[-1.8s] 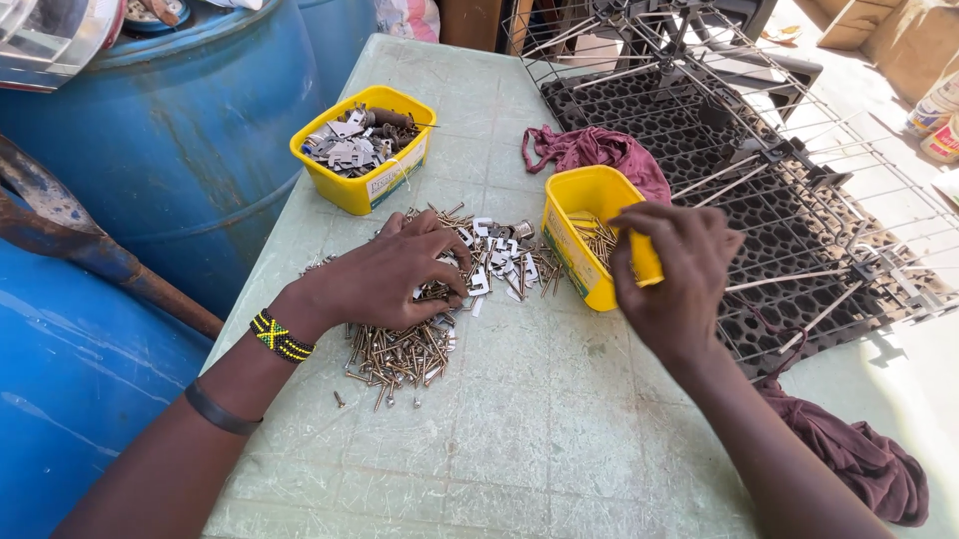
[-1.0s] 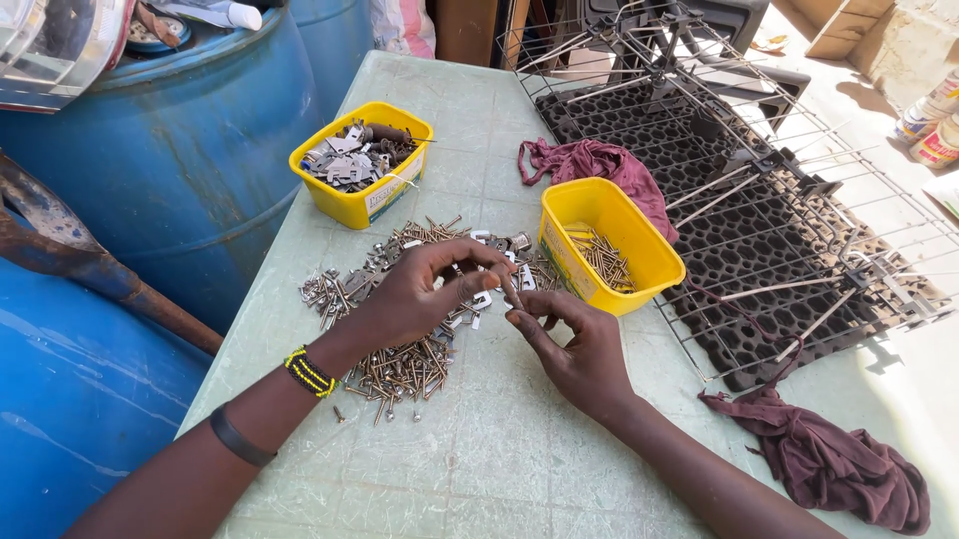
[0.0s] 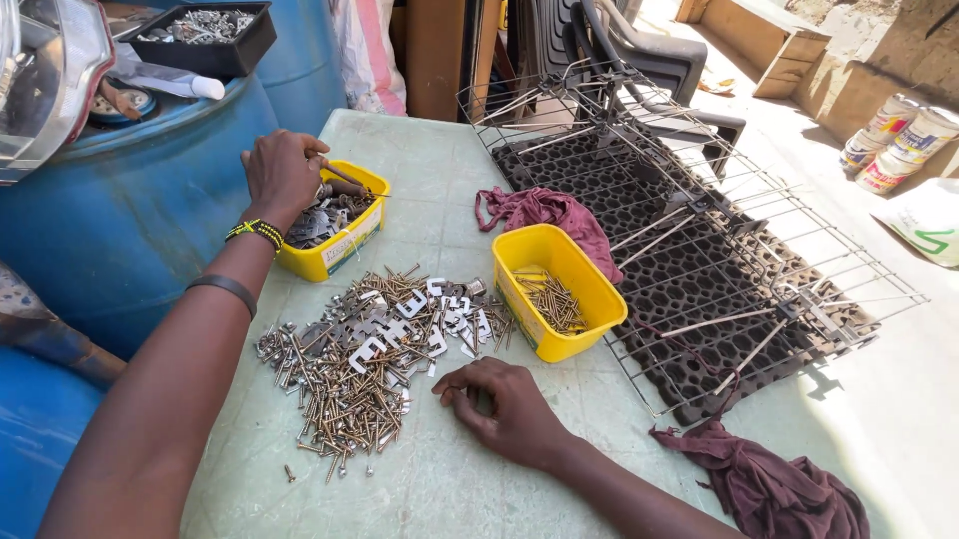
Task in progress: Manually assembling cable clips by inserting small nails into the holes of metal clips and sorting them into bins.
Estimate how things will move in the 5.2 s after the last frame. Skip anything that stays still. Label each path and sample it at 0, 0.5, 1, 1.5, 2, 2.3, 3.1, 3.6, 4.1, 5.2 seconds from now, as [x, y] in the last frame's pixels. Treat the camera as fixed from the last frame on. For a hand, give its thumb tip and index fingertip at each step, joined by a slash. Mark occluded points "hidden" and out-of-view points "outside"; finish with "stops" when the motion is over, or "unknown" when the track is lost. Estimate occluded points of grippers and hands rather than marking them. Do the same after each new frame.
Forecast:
small white strip: hidden hidden hidden [454, 355] [464, 398] stops
E-shaped metal clip: [436, 344] [436, 344] [436, 344] [436, 344] [436, 344] [436, 344] [436, 344] [432, 362] hidden [447, 380]
left hand: [317, 157]/[324, 150] [423, 354]/[430, 346] [418, 335]/[433, 340] [449, 355]/[449, 350] [424, 323]/[433, 321] [440, 326]/[440, 322] [426, 356]/[410, 346] [426, 372]/[412, 363] [451, 369]/[445, 357] [439, 388]/[446, 372]
right hand: [450, 396]/[437, 393] [458, 381]/[451, 373] [458, 379]/[458, 362] [462, 373]/[460, 358] [563, 282]/[568, 256] [503, 333]/[492, 320] [563, 282]/[573, 276] [495, 363]/[464, 363] [468, 375]/[461, 359] [471, 399]/[467, 384]

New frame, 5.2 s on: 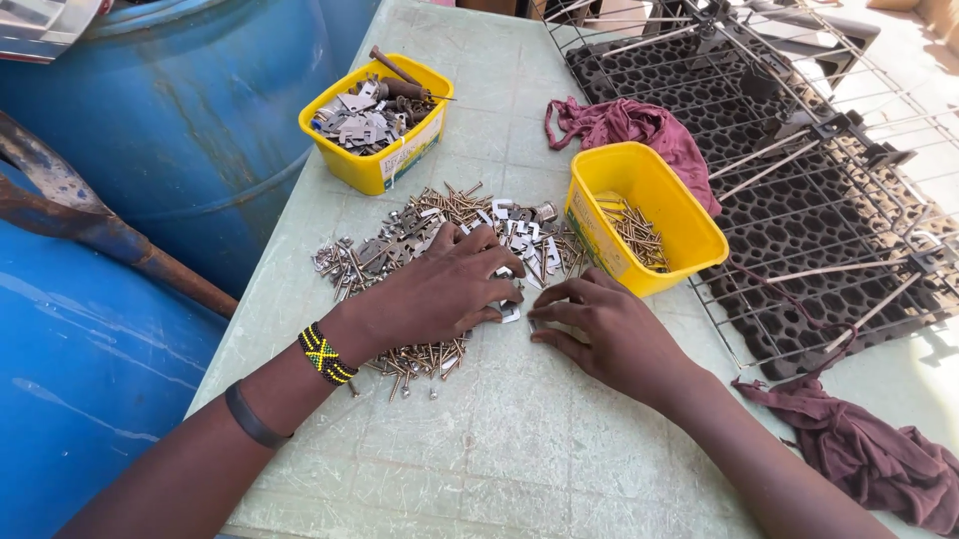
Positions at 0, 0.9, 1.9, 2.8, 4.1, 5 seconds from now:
E-shaped metal clip: [511, 311] [506, 309] [506, 309] [506, 309] [500, 276] [497, 280]
left hand: [501, 319]/[509, 303] [510, 296]/[514, 298] [507, 277]/[531, 271] [437, 172]/[443, 174] [501, 267]/[511, 254] [351, 137]/[368, 122]
right hand: [537, 334]/[532, 318] [533, 348]/[531, 318] [532, 342]/[516, 294] [530, 313]/[525, 299] [534, 283]/[537, 269] [522, 299]/[523, 293]

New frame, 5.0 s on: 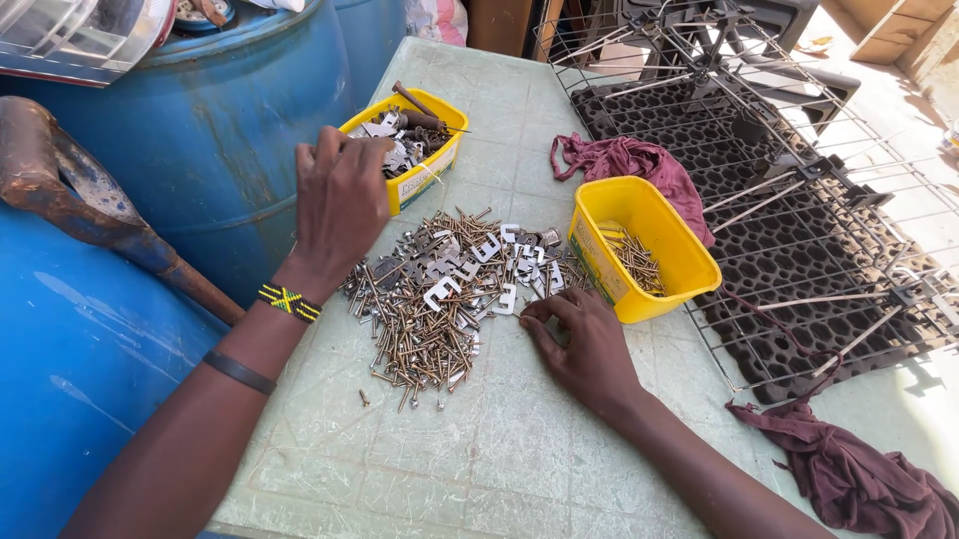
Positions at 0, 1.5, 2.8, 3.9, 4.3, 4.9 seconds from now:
left hand: [374, 162]/[390, 149] [518, 279]/[529, 262] [375, 155]/[368, 154] [522, 296]/[524, 290] [518, 304]/[514, 297] [489, 336]/[482, 329]
right hand: [527, 319]/[527, 313] [620, 266]/[609, 247] [533, 332]/[524, 325] [535, 306]/[538, 300] [622, 267]/[621, 261] [608, 273]/[608, 271]

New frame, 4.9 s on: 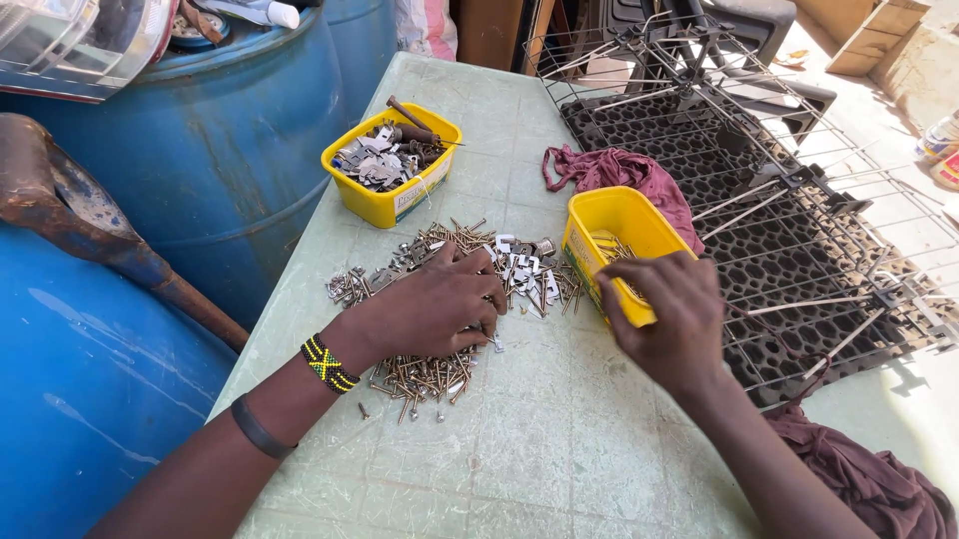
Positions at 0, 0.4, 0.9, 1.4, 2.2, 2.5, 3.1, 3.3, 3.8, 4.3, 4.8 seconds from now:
small brass nail: hidden hidden hidden [534, 326] [619, 262] [663, 239] hidden hidden hidden hidden hidden
left hand: [487, 345]/[480, 338] [497, 341]/[485, 338] [497, 337]/[488, 334] [532, 332]/[532, 317] [479, 333]/[478, 327] [496, 314]/[486, 306] [533, 334]/[544, 284] [540, 332]/[545, 290] [485, 307]/[458, 299] [493, 327]/[483, 307] [514, 309]/[504, 298]
right hand: [603, 281]/[603, 279] [528, 346]/[527, 342] [523, 353]/[523, 349] [539, 330]/[541, 314] [625, 267]/[628, 261] [688, 232]/[689, 216] [540, 331]/[529, 320] [554, 328]/[541, 332] [689, 234]/[698, 218] [569, 314]/[556, 309] [543, 328]/[537, 314]

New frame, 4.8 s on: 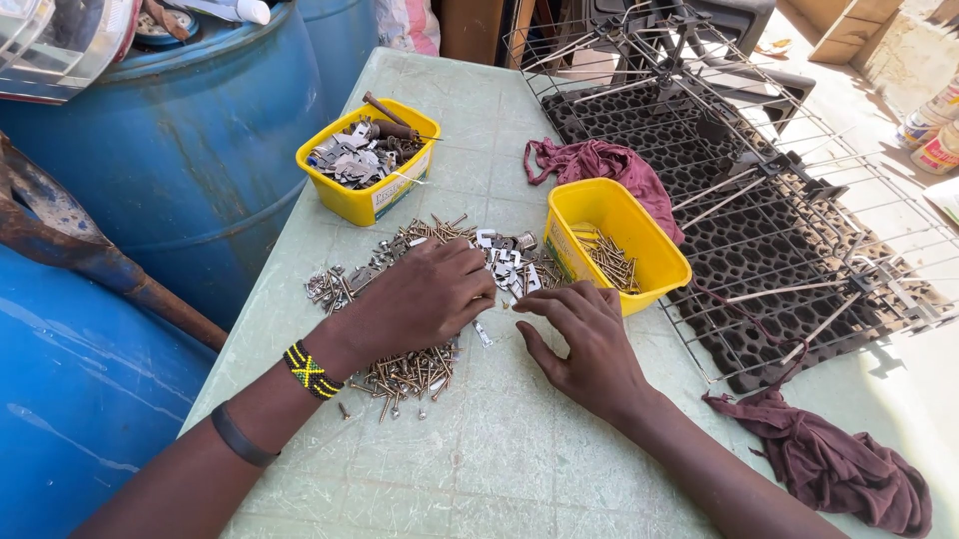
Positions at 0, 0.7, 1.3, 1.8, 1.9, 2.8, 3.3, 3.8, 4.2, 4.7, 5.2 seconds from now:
left hand: [494, 304]/[485, 293] [472, 247]/[473, 237] [342, 165]/[340, 164] [458, 296]/[413, 293] [453, 304]/[417, 291] [517, 312]/[506, 314] [510, 308]/[513, 312] [351, 161]/[352, 161] [389, 201]/[413, 195] [481, 321]/[488, 317] [498, 335]/[499, 325]
right hand: [523, 322]/[517, 308] [515, 338]/[504, 331] [500, 347]/[488, 335] [496, 352]/[485, 345] [496, 354]/[486, 347] [496, 339]/[510, 350] [520, 320]/[515, 346] [501, 337]/[493, 343] [478, 344]/[473, 321] [504, 348]/[511, 332] [512, 341]/[511, 332]

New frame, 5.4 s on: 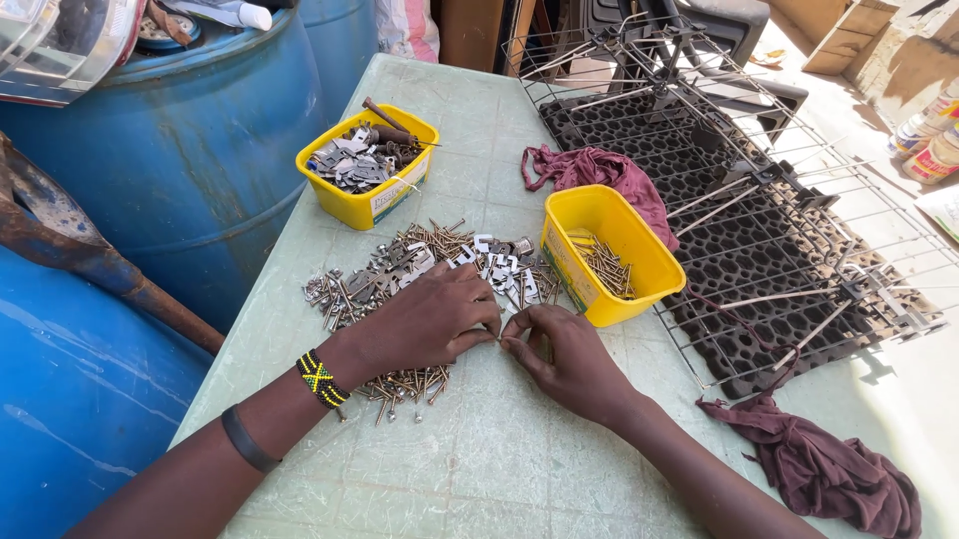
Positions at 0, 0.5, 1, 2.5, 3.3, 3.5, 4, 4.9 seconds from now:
small brass nail: hidden hidden hidden hidden [515, 314] [542, 297] hidden hidden
left hand: [497, 337]/[499, 330] [417, 203]/[418, 197] [390, 208]/[407, 200] [467, 305]/[461, 302] [518, 317]/[516, 299] [510, 295]/[513, 281] [473, 291]/[470, 288] [492, 289]/[477, 301]
right hand: [508, 344]/[508, 336] [512, 338]/[504, 328] [505, 327]/[503, 317] [675, 220]/[680, 202] [532, 320]/[525, 315] [547, 305]/[540, 295] [629, 247]/[637, 231] [505, 321]/[503, 315]

